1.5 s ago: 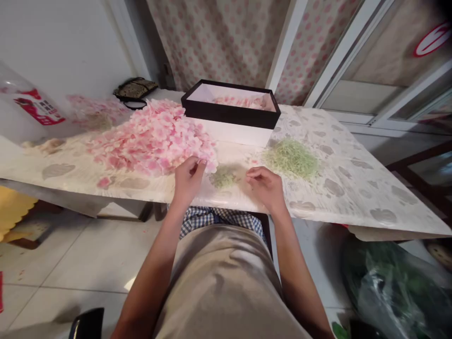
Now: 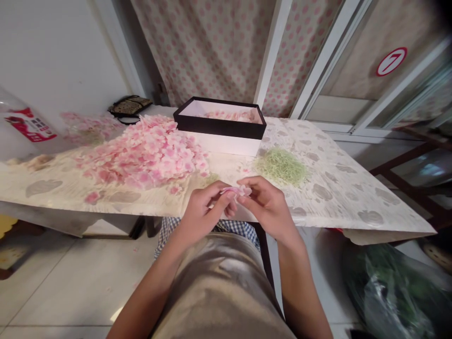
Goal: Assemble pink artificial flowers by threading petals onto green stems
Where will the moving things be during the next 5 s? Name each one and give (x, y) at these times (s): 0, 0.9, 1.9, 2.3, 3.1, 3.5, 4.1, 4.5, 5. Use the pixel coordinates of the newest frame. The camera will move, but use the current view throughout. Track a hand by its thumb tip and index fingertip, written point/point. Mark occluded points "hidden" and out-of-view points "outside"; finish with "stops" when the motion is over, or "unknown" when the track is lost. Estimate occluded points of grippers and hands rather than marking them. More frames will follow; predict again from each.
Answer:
pink fabric blossom: (236, 191) (241, 198) (239, 195) (244, 196) (238, 196) (238, 197) (240, 206) (238, 204) (236, 205)
left hand: (234, 195)/(239, 199) (235, 203)/(248, 202) (234, 201)/(246, 201) (235, 200)/(245, 200) (233, 196)/(241, 199) (234, 202)/(243, 204) (235, 211)/(249, 210) (221, 197)/(243, 190) (229, 201)/(223, 165)
right hand: (238, 197)/(239, 187) (245, 204)/(256, 195) (243, 205)/(250, 206) (242, 204)/(248, 184) (244, 207)/(249, 204) (243, 208)/(251, 207) (241, 206)/(244, 198) (249, 219)/(256, 215) (233, 212)/(239, 212)

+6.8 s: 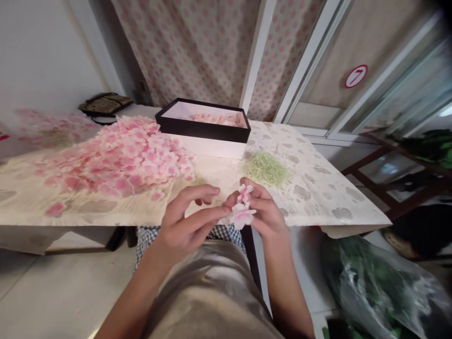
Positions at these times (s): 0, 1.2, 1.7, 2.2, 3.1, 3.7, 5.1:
pink fabric blossom: (242, 209) (250, 263) (247, 229) (248, 275) (211, 187) (232, 187) (272, 183)
left hand: (220, 212)/(231, 211) (235, 254)/(241, 259) (223, 231)/(246, 218) (241, 261)/(226, 270) (198, 186)/(198, 197) (195, 182)/(198, 190) (162, 197)/(158, 200)
right hand: (245, 198)/(248, 195) (248, 257)/(247, 268) (253, 226)/(255, 222) (256, 266)/(252, 261) (228, 188)/(220, 188) (231, 186)/(226, 183) (273, 179)/(277, 179)

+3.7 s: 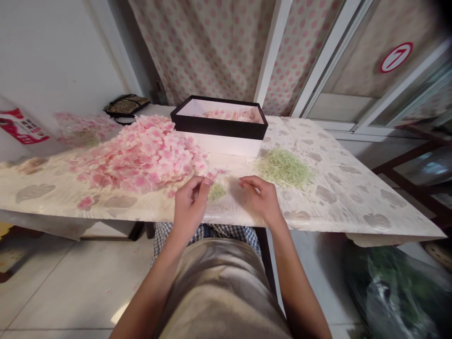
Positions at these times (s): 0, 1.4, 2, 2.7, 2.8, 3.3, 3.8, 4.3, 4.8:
pink fabric blossom: (246, 186) (294, 182) (231, 204) (240, 213) (242, 207) (248, 203) (230, 213) (237, 207) (288, 187)
pink fabric petal piece: (172, 194) (174, 194) (225, 202) hidden hidden hidden hidden hidden hidden
small green stem: hidden hidden hidden hidden hidden hidden (211, 185) (230, 204) hidden
left hand: (210, 180)/(213, 187) (176, 194)/(173, 196) (226, 202)/(228, 201) (234, 216)/(241, 219) (219, 201)/(224, 204) (201, 178)/(204, 181) (213, 184)/(212, 191) (234, 204)/(234, 210) (216, 192)/(226, 197)
right hand: (245, 184)/(240, 181) (295, 178)/(300, 178) (232, 216)/(232, 217) (240, 209)/(237, 203) (244, 206)/(240, 205) (249, 202)/(244, 202) (232, 209)/(228, 213) (238, 212)/(239, 217) (290, 185)/(288, 186)

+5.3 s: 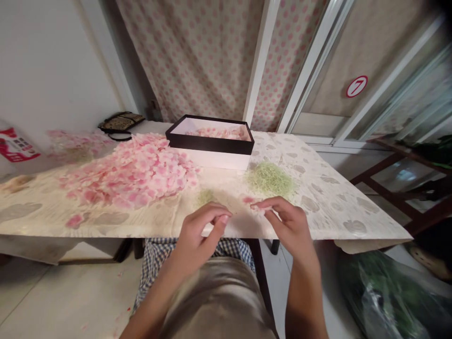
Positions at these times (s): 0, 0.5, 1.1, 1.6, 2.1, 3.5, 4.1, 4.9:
pink fabric blossom: (253, 203) (245, 260) (249, 246) (242, 278) (247, 274) (250, 264) (241, 226) (236, 220)
pink fabric petal piece: hidden hidden (231, 222) (227, 265) (232, 272) (221, 282) (211, 247) (203, 241)
small green stem: hidden hidden hidden hidden hidden hidden (206, 223) (198, 216)
left hand: (226, 219)/(235, 220) (243, 238)/(250, 240) (225, 234)/(226, 242) (222, 240)/(233, 246) (226, 263)/(230, 268) (241, 252)/(245, 255) (223, 225)/(223, 230) (215, 218)/(214, 223)
right hand: (265, 210)/(258, 209) (253, 259)/(232, 271) (256, 250)/(249, 255) (246, 269)/(243, 290) (248, 276)/(246, 281) (246, 266)/(252, 264) (240, 230)/(238, 219) (232, 224)/(233, 218)

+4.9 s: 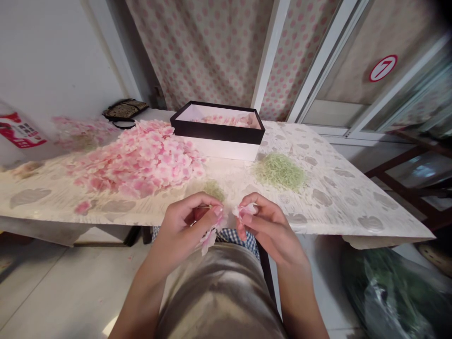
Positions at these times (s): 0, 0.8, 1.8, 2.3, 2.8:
pink fabric blossom: (246, 211) (243, 219) (242, 224) (242, 220) (262, 243)
pink fabric petal piece: (211, 233) (210, 241) (225, 228) (229, 224) (232, 244)
left hand: (223, 208)/(222, 214) (226, 212)/(225, 219) (239, 227)/(238, 228) (238, 219)/(239, 226) (232, 222)/(241, 224)
right hand: (242, 215)/(242, 210) (240, 224)/(234, 206) (243, 225)/(244, 224) (241, 220)/(240, 219) (259, 238)/(258, 244)

